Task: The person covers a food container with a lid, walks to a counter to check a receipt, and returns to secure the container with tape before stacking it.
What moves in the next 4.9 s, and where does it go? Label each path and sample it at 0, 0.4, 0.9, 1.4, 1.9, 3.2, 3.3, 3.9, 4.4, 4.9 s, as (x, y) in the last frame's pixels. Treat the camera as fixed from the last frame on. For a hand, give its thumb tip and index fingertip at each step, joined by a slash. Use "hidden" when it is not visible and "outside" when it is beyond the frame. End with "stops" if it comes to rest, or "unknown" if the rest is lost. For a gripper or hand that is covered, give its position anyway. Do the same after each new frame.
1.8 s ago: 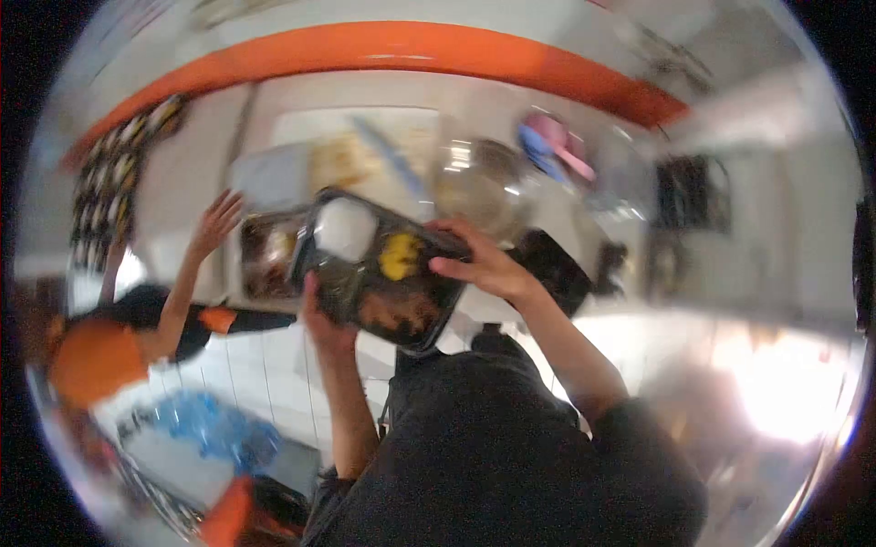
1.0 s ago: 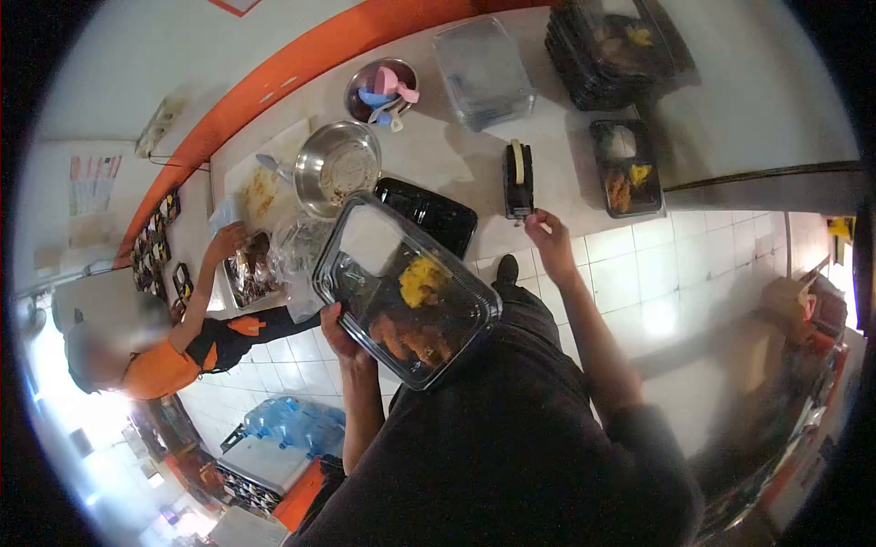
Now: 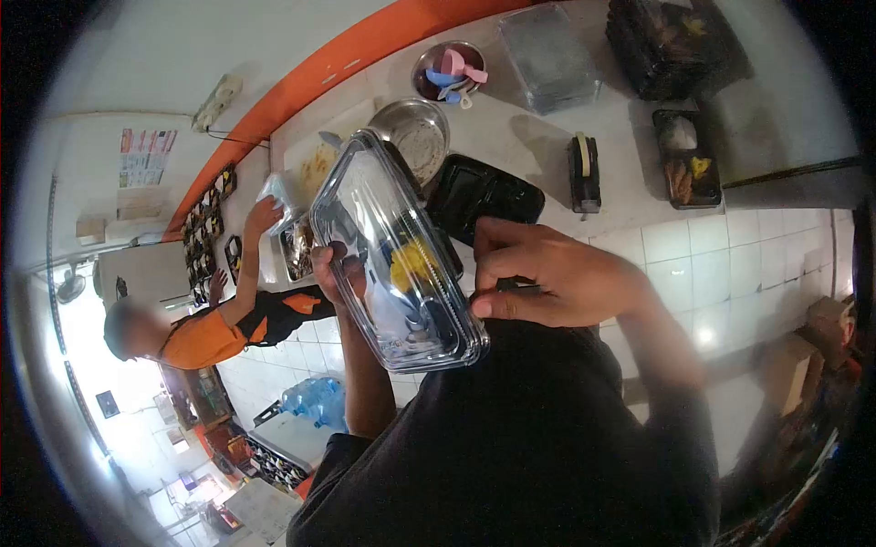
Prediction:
black meal container with clear lid: (396, 257) (383, 265) (394, 275) (392, 249) (376, 251) (415, 231) (422, 209) (422, 232) (470, 220) (487, 253)
left hand: (325, 246)/(335, 224) (322, 259)/(344, 230) (328, 258)/(353, 240) (325, 241)/(327, 238) (321, 223)/(343, 199) (350, 183)/(397, 155) (351, 182)/(397, 155) (370, 176)/(405, 157) (438, 165)/(456, 170) (453, 211)/(504, 220)
right hand: (485, 308)/(492, 292) (447, 330)/(465, 320) (492, 267)/(495, 253) (595, 197)/(590, 202) (570, 212)/(572, 210) (497, 160)/(497, 164) (491, 166)/(495, 166) (502, 157)/(491, 155) (567, 163)/(545, 164) (599, 198)/(594, 199)

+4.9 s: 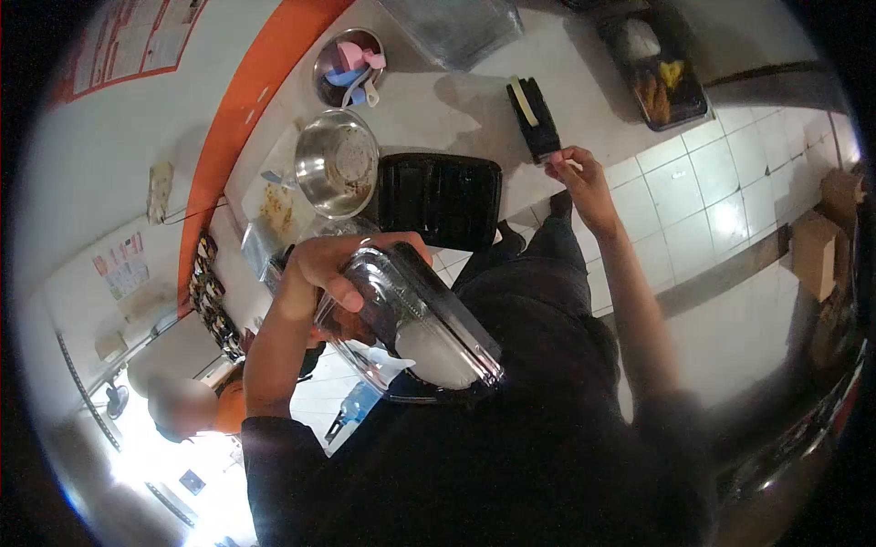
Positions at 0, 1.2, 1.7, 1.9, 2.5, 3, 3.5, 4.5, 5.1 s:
black meal container with clear lid: (411, 325) (410, 365) (428, 301) (441, 239) (458, 239) (327, 230) (273, 226) (243, 264) (293, 221)
left hand: (349, 306)/(427, 264) (366, 349)/(432, 308) (399, 240)/(411, 233) (376, 188)/(406, 186) (348, 263)/(369, 228) (289, 296)/(296, 273) (237, 289)/(241, 262) (234, 333)/(234, 297) (248, 295)/(252, 270)
right hand: (558, 155)/(553, 155) (468, 367)/(481, 338) (483, 245)/(469, 227) (538, 178)/(505, 154) (369, 122)/(398, 121) (535, 148)/(545, 149) (557, 174)/(562, 173) (275, 378)/(302, 358) (541, 143)/(555, 142)

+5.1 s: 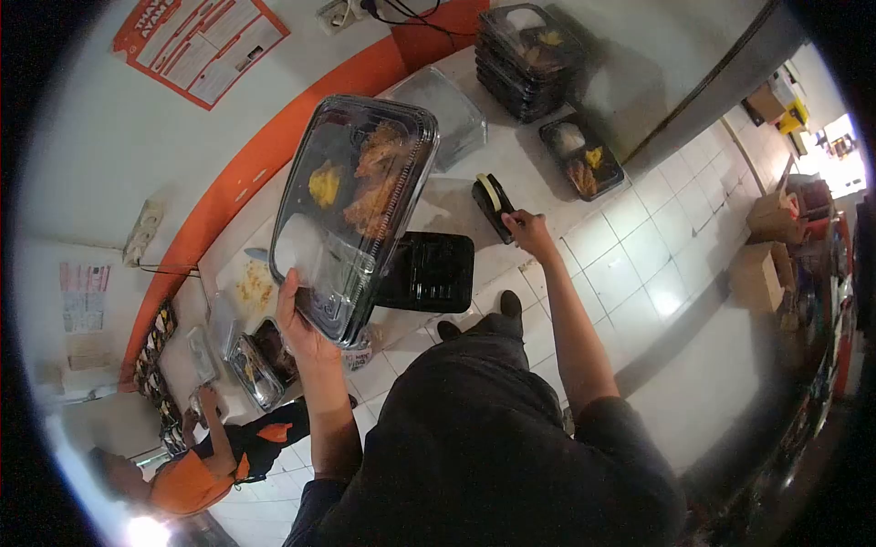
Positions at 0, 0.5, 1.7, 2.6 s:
black meal container with clear lid: (355, 212) (346, 214) (417, 197) (588, 134)
left hand: (289, 272)/(298, 253) (283, 270)/(294, 249) (344, 252)/(355, 230) (571, 133)/(566, 120)
right hand: (506, 215)/(515, 216) (519, 240)/(525, 241) (503, 200)/(506, 130) (621, 161)/(621, 161)

